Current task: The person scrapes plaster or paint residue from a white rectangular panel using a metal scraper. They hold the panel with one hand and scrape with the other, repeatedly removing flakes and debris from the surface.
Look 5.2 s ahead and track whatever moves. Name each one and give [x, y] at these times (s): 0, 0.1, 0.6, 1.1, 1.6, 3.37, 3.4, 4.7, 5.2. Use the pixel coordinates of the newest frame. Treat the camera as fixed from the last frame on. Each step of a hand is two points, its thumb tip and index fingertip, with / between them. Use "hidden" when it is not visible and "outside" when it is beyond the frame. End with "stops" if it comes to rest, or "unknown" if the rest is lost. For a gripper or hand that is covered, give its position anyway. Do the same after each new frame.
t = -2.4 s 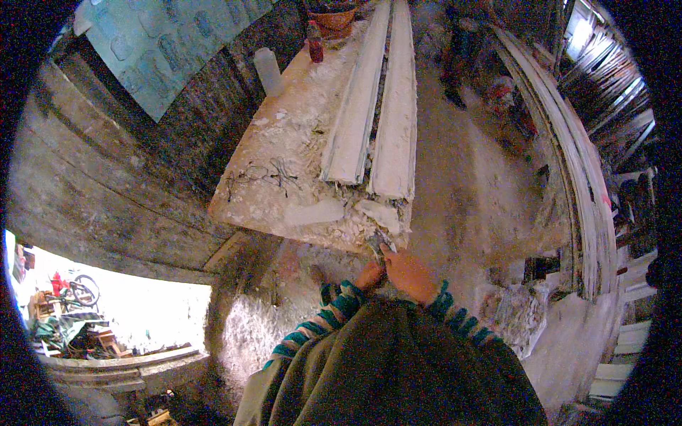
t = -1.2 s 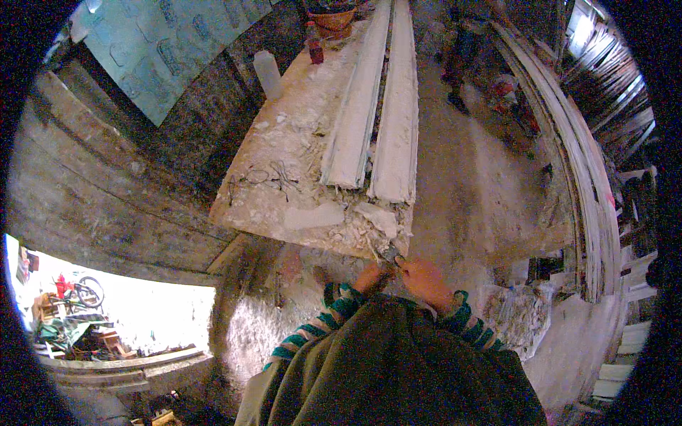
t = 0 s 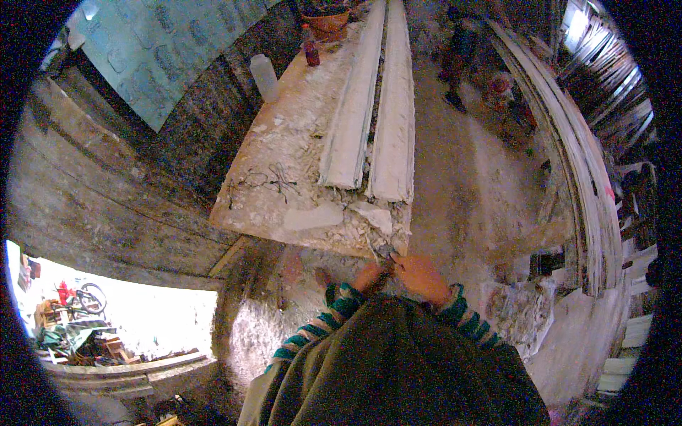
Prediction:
metal scraper: [391, 257] [391, 259] [407, 273] [404, 266] [409, 272] [409, 276] stops
left hand: [388, 276]/[392, 275] [388, 275]/[392, 276] [391, 266]/[396, 271] [391, 266]/[397, 273] [389, 267]/[391, 267] [384, 282]/[381, 266] [384, 282]/[380, 265] [394, 275]/[377, 261] [393, 274]/[373, 260]
right hand: [395, 264]/[390, 252] [398, 270]/[395, 258] [417, 287]/[412, 274] [411, 281]/[407, 268] [417, 284]/[412, 272] [416, 287]/[415, 278] stops

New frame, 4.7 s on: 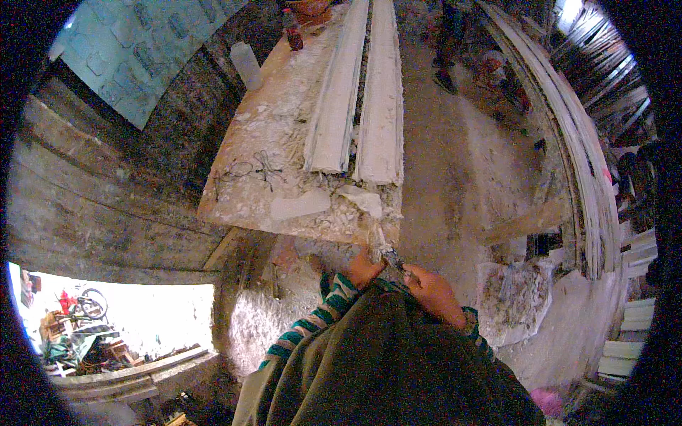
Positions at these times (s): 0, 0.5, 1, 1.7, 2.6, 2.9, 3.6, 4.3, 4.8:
metal scraper: [399, 265] [398, 264] [398, 261] [402, 262] [419, 262] [406, 254] [391, 269] [382, 256] [379, 257]
small white plaster-coated panel: [376, 242] [376, 242] [376, 240] [376, 242] [365, 237] [362, 254] [374, 243] stops
left hand: [387, 260]/[369, 246] [386, 260]/[365, 245] [387, 261]/[363, 247] [388, 262]/[365, 242] [376, 256]/[374, 246] [352, 246]/[376, 241] [377, 261]/[388, 257] [381, 262]/[386, 256] [381, 265]/[383, 256]
right hand: [405, 279]/[405, 267] [405, 278]/[404, 265] [405, 272]/[405, 263] [407, 267]/[408, 259] [417, 260]/[413, 254] [410, 267]/[407, 255] [397, 279]/[397, 270] [387, 272]/[389, 264] [387, 275]/[390, 261]

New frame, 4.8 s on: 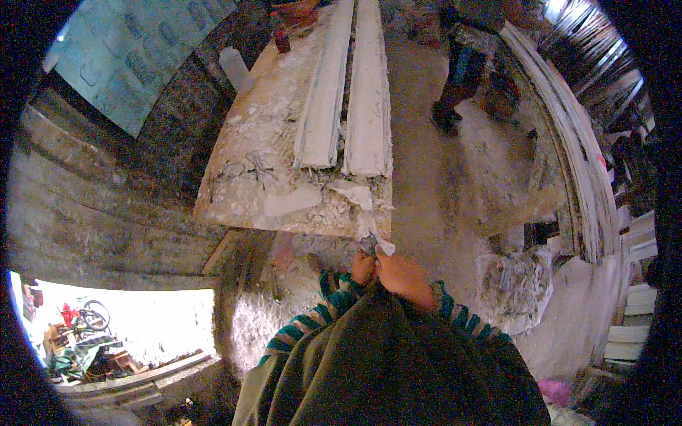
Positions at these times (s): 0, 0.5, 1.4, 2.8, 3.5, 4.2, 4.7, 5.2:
metal scraper: [372, 248] [372, 252] [380, 250] [381, 242] [381, 241] [379, 242] [370, 231] [377, 240]
left hand: [376, 259]/[378, 250] [380, 253]/[382, 248] stops
right hand: [381, 265]/[383, 252] [380, 266]/[381, 251] [385, 262]/[387, 253] [387, 260]/[387, 245] [386, 261]/[386, 242] [381, 249]/[381, 234] stops

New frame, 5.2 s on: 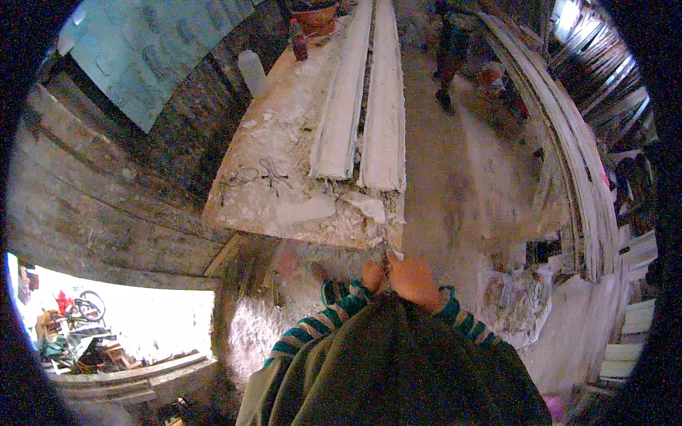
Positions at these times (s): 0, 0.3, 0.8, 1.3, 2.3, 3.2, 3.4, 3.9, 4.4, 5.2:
metal scraper: [388, 253] [382, 247] [383, 246] [377, 236] [408, 228] [395, 245] [401, 266] [408, 271] [398, 265] [398, 265]
left hand: [387, 262]/[392, 258] [384, 256]/[390, 253] [388, 257]/[392, 263] [389, 259]/[394, 260] [349, 245]/[355, 228] [358, 248]/[364, 245] [366, 255]/[376, 256] [395, 283]/[383, 271] [383, 265]/[384, 261] [383, 264]/[384, 265]
right hand: [390, 264]/[389, 250] [389, 260]/[387, 247] [391, 260]/[391, 250] [389, 257]/[388, 244] [405, 249]/[409, 228] [396, 264]/[402, 246] [406, 283]/[408, 262] [416, 287]/[409, 276] [406, 284]/[402, 272] [404, 283]/[399, 273]

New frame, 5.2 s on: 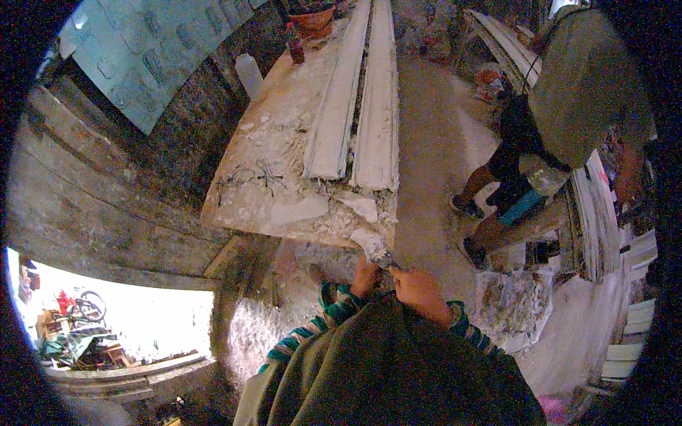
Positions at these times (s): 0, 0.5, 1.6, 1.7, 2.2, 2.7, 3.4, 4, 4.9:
metal scraper: [390, 264] [388, 260] [391, 258] [390, 257] [380, 240] [387, 256] [381, 251] [369, 236] [373, 235]
left hand: [378, 264]/[379, 265] [379, 264]/[375, 256] [376, 262]/[370, 253] [376, 261]/[370, 253] [373, 262]/[366, 249] [374, 259]/[365, 244] [375, 260]/[366, 248] stops
right hand: [397, 282]/[392, 272] [396, 273]/[393, 268] [399, 273]/[392, 262] [398, 271]/[392, 259] [390, 259]/[383, 249] [390, 266]/[388, 258] [387, 263]/[383, 255] [379, 251]/[375, 246] [384, 249]/[377, 237]

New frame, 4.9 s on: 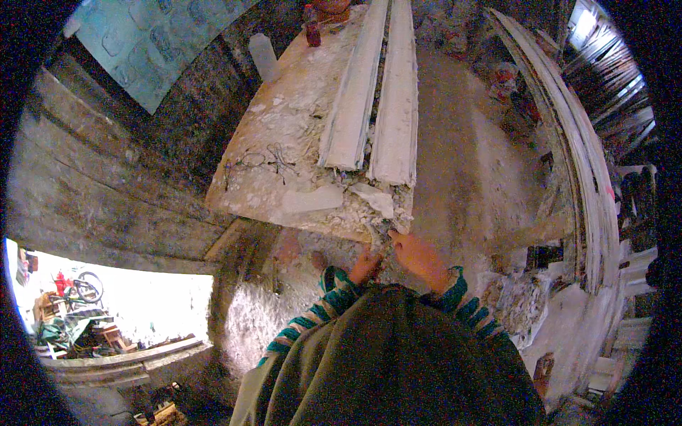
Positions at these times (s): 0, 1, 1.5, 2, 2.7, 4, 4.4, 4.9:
metal scraper: [388, 231] [388, 246] [388, 246] [389, 247] [405, 242] [390, 227] [406, 215] [400, 217]
left hand: [382, 256]/[375, 243] [380, 257]/[376, 245] [380, 255]/[378, 245] [381, 256]/[377, 248] [380, 255]/[378, 244] [365, 249]/[361, 239] stops
right hand: [398, 246]/[391, 233] [400, 263]/[392, 252] [395, 261]/[388, 247] [395, 263]/[387, 250] [412, 254]/[410, 233] [392, 246]/[396, 222] [399, 238]/[404, 220] [399, 239]/[403, 222]

